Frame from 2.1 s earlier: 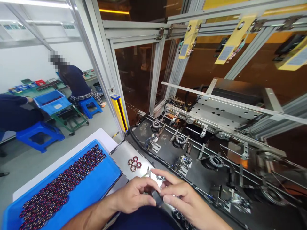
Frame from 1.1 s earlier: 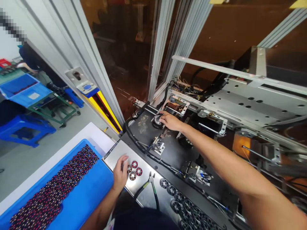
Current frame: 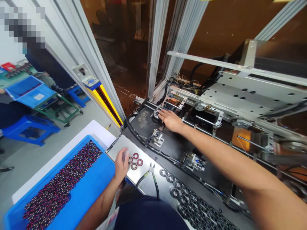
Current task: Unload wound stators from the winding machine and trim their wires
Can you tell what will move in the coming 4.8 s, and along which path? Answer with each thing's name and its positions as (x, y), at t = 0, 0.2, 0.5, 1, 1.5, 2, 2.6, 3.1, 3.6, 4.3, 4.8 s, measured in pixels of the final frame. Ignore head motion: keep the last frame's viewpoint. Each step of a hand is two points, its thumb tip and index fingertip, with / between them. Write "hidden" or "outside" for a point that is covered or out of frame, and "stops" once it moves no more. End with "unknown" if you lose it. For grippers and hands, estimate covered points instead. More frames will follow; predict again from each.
gray unwound stator core: (164, 172) (164, 172) (164, 172) outside outside (197, 132) (186, 130) (188, 131) stops
gray unwound stator core: (174, 192) (174, 192) (174, 192) (174, 192) (174, 192) (174, 192) (174, 192) (174, 192) (173, 202) outside outside
left hand: (127, 153)/(127, 147) (147, 167)/(147, 161) (165, 178)/(165, 175) outside/(194, 223) outside (165, 182)/(164, 170) (161, 180)/(162, 174) (163, 189)/(165, 185) (171, 220)/(184, 214) outside outside
right hand: (162, 118)/(157, 114) (171, 124)/(165, 112) (200, 199)/(194, 186) outside outside (193, 136)/(190, 138) (183, 131)/(182, 128) (189, 136)/(185, 130) (210, 146)/(200, 131) outside outside

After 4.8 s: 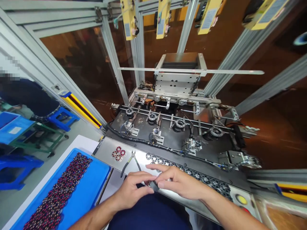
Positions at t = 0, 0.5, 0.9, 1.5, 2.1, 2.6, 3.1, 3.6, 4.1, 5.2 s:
gray unwound stator core: (154, 186) (181, 123) stops
gray unwound stator core: (157, 165) (157, 165) (152, 167) (153, 155) (153, 161) (174, 173) (220, 129) (218, 131) (218, 131) hidden
left hand: (154, 188)/(157, 179) (150, 172)/(154, 164) (149, 171)/(150, 171) (148, 161)/(149, 156) (153, 169)/(152, 162) (153, 182)/(154, 167) (146, 160)/(145, 154) (149, 161)/(148, 156) (150, 162)/(149, 157) (138, 164)/(139, 160)
right hand: (156, 185)/(157, 195) (179, 122)/(179, 124) (179, 124)/(176, 120) (177, 121)/(176, 119) (158, 168)/(151, 160) (176, 177)/(172, 182) (215, 128)/(213, 124) (216, 131)/(214, 128) (214, 129)/(212, 126) (199, 130)/(180, 124)

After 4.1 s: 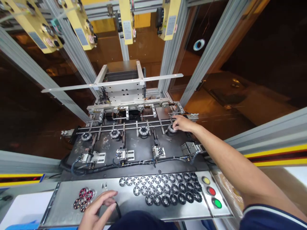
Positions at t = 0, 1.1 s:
left hand: (115, 204)/(115, 193) (104, 210)/(107, 200)
right hand: (170, 127)/(169, 124) (159, 133)/(142, 133)

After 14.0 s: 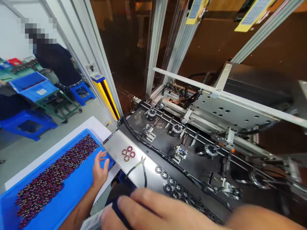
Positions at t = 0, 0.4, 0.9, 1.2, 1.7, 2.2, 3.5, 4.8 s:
left hand: (108, 160)/(102, 151) (114, 141)/(116, 143) (146, 121)/(149, 114) (149, 123)/(153, 115) (147, 125)/(154, 115) (154, 118)/(155, 113) (168, 140)/(177, 130) (207, 162)/(214, 152)

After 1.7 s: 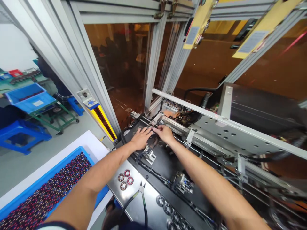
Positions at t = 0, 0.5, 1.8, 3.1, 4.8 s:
left hand: (146, 143)/(153, 132) (154, 139)/(154, 132) (169, 163)/(179, 151) (215, 194)/(222, 181) (263, 226)/outside
right hand: (154, 128)/(156, 127) (181, 154)/(182, 151) (178, 143)/(179, 142) (221, 163)/(221, 161) unknown

